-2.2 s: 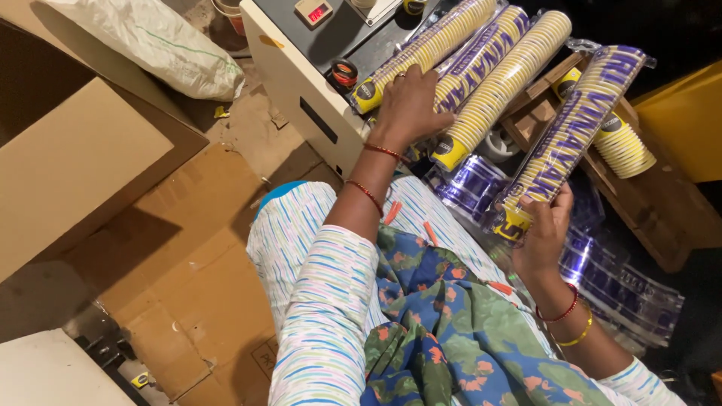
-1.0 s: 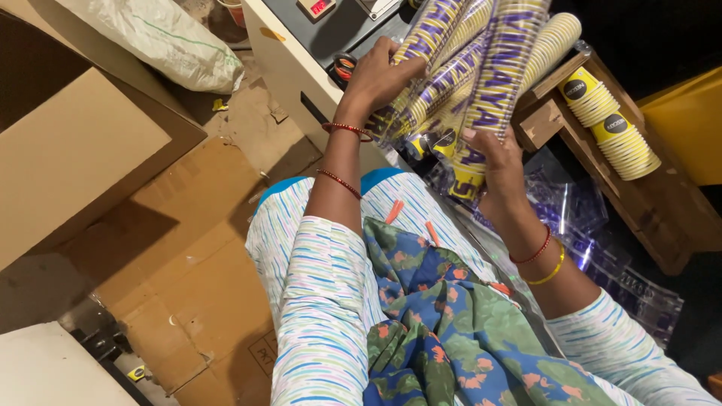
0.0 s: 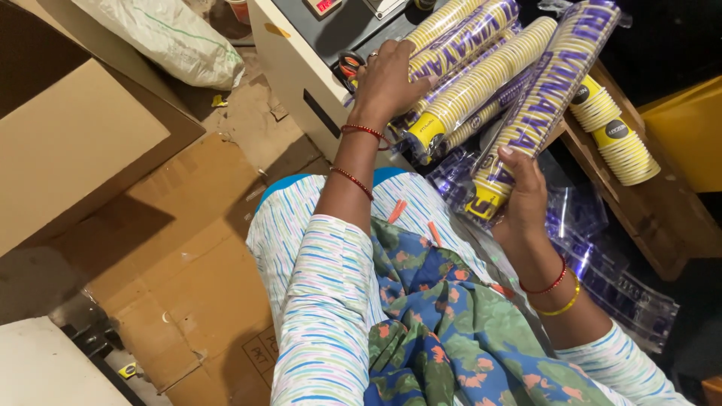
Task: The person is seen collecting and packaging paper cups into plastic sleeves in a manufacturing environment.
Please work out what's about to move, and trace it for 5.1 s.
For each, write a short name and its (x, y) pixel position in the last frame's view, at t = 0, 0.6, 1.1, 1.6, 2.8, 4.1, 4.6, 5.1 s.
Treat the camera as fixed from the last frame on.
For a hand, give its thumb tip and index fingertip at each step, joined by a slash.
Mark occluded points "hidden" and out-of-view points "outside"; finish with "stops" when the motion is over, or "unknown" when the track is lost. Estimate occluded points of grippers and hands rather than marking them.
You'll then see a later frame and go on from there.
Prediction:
sleeved cup stack with purple lettering: (545, 111) (543, 122) (541, 130) (524, 150) (499, 157) stops
sleeved yellow cup stack with purple stripe: (479, 88) (479, 88) (479, 88) (479, 88) (479, 88) (479, 88) (476, 83) (413, 17)
yellow cup stack in clear sleeve: (440, 23) (440, 23) (440, 23) (440, 23) (438, 15) (424, 20) (435, 12) (435, 12)
left hand: (433, 80)/(409, 49) (428, 90)/(419, 52) (431, 90)/(401, 36) (422, 76)/(397, 32) (393, 64)/(362, 37) (398, 90)/(378, 58) (467, 132)/(450, 78) (418, 53)/(389, 7)
right hand: (506, 151)/(506, 144) (510, 161)/(507, 154) (500, 169)/(503, 162) (481, 208)/(487, 193) (466, 206)/(467, 188) (475, 196)/(468, 179) stops

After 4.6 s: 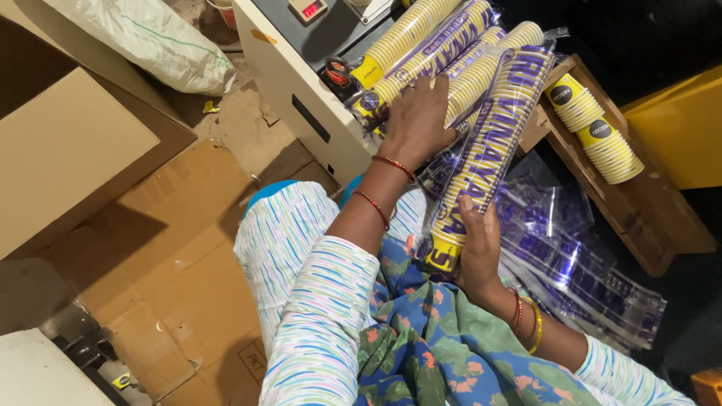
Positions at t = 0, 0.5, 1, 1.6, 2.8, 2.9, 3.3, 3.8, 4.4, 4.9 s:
sleeved cup stack with purple lettering: (489, 158) (490, 158) (491, 158) (490, 158) (490, 156) (494, 147) (470, 49) (459, 48) (448, 39) (448, 39)
sleeved yellow cup stack with purple stripe: (465, 90) (401, 27) (380, 26) (382, 28) (469, 84) (470, 84) (493, 68) stops
left hand: (459, 137)/(442, 84) (409, 60)/(380, 15) (381, 58)/(354, 20) (383, 61)/(356, 21) (453, 126)/(441, 74) (450, 102)/(436, 54) (424, 41)/(417, 36) (428, 93)/(431, 50) (396, 43)/(390, 35) (402, 57)/(393, 54)
right hand: (468, 200)/(462, 186) (469, 201)/(463, 184) (470, 200)/(462, 184) (469, 199)/(461, 182) (471, 196)/(462, 182) (474, 188)/(464, 176) (464, 81)/(463, 69) (521, 194)/(525, 177) outside unknown

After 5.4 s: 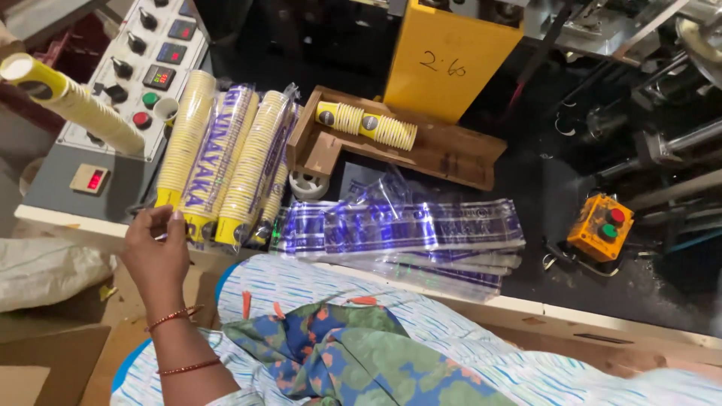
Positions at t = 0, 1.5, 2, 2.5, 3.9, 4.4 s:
sleeved yellow cup stack with purple stripe: (255, 167) (255, 167) (255, 167) (255, 167) (255, 167) (220, 183)
yellow cup stack in clear sleeve: (186, 139) (186, 139) (186, 139) (186, 139) (186, 139) (171, 139)
wooden cup tray: (395, 149) (395, 149) (395, 149) (371, 147) (416, 134) (404, 145)
bare stack of yellow cups: (367, 125) (367, 125) (367, 125) (356, 117) (337, 125) (327, 154)
right hand: (651, 111)/outside (294, 364)/(291, 358) (278, 340)/(272, 335) (292, 173)/(278, 165) (316, 168)/(293, 160) (206, 152)/(192, 137)

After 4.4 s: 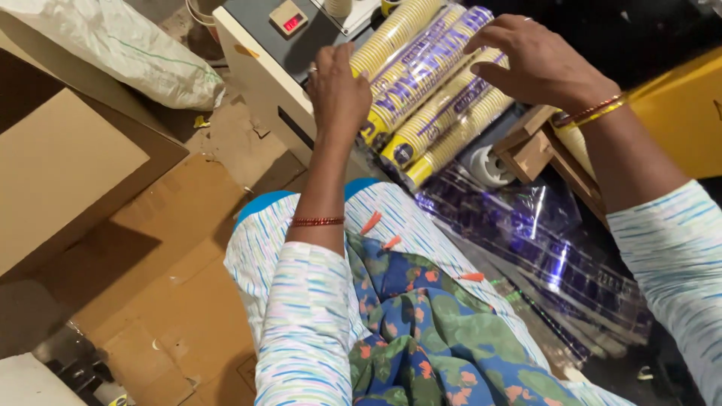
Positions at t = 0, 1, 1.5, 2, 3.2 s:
sleeved yellow cup stack with purple stripe: (446, 107) (400, 122) stops
yellow cup stack in clear sleeve: (395, 34) (417, 53) (435, 19) (431, 44) (430, 45)
single yellow paper cup: hidden (392, 14) (319, 36) (326, 35) (326, 35)
left hand: (370, 76)/(353, 46) (379, 86)/(371, 63) (381, 94)/(382, 90) (379, 89)/(363, 74) (379, 91)/(362, 73)
right hand: (476, 72)/(471, 49) (388, 19)/(390, 10) (330, 49)/(320, 34) (463, 2)/(476, 6) (453, 25)/(459, 21)

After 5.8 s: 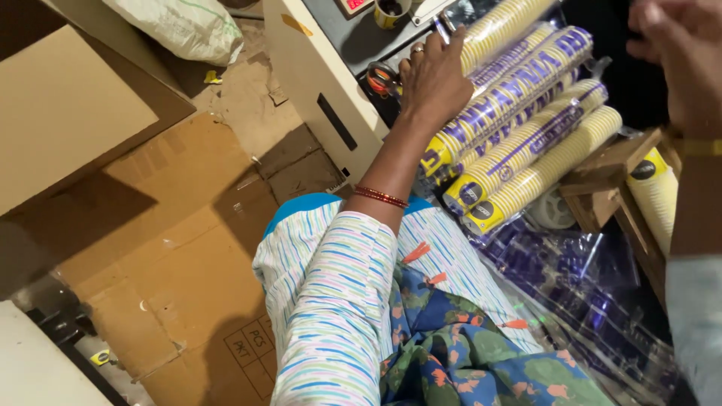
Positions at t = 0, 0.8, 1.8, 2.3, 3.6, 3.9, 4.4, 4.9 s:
empty purple-printed plastic sleeve: (581, 304) (581, 304) (581, 304) (672, 311) (616, 326) (619, 330) (602, 328) (601, 329)
left hand: (453, 81)/(459, 27) (408, 9)/outside (569, 103)/(604, 81) (606, 259)/(656, 229) (601, 260)/(566, 268) (613, 273)/(577, 284) (595, 272)/(574, 259) (609, 268)/(614, 260)
right hand: (650, 21)/(645, 11) (659, 303)/(675, 287) (655, 280)/(672, 267) (681, 278)/(691, 269) (614, 271)/(615, 254) (623, 272)/(624, 259) (610, 268)/(616, 265) (614, 268)/(605, 277)

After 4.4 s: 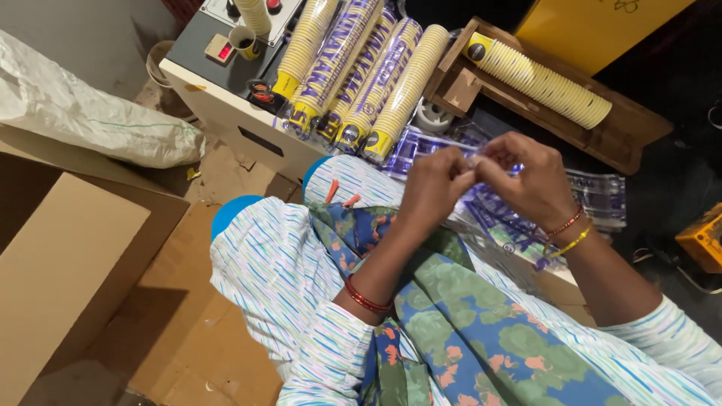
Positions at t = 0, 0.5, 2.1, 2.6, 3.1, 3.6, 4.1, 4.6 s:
another short stack of yellow cups: hidden hidden hidden hidden outside (666, 133) (634, 143) hidden
empty purple-printed plastic sleeve: (502, 214) (507, 216) (496, 189) (497, 195) (499, 193) (490, 189) (555, 295) (572, 353)
left hand: (478, 172)/(459, 172) (482, 162)/(482, 153) (412, 143)/(406, 148) (411, 144)/(405, 148) (414, 144)/(408, 148) (417, 141)/(410, 147) (572, 238)/(577, 259) (573, 382)/(614, 374)
right hand: (480, 162)/(488, 156) (499, 159)/(500, 171) unknown

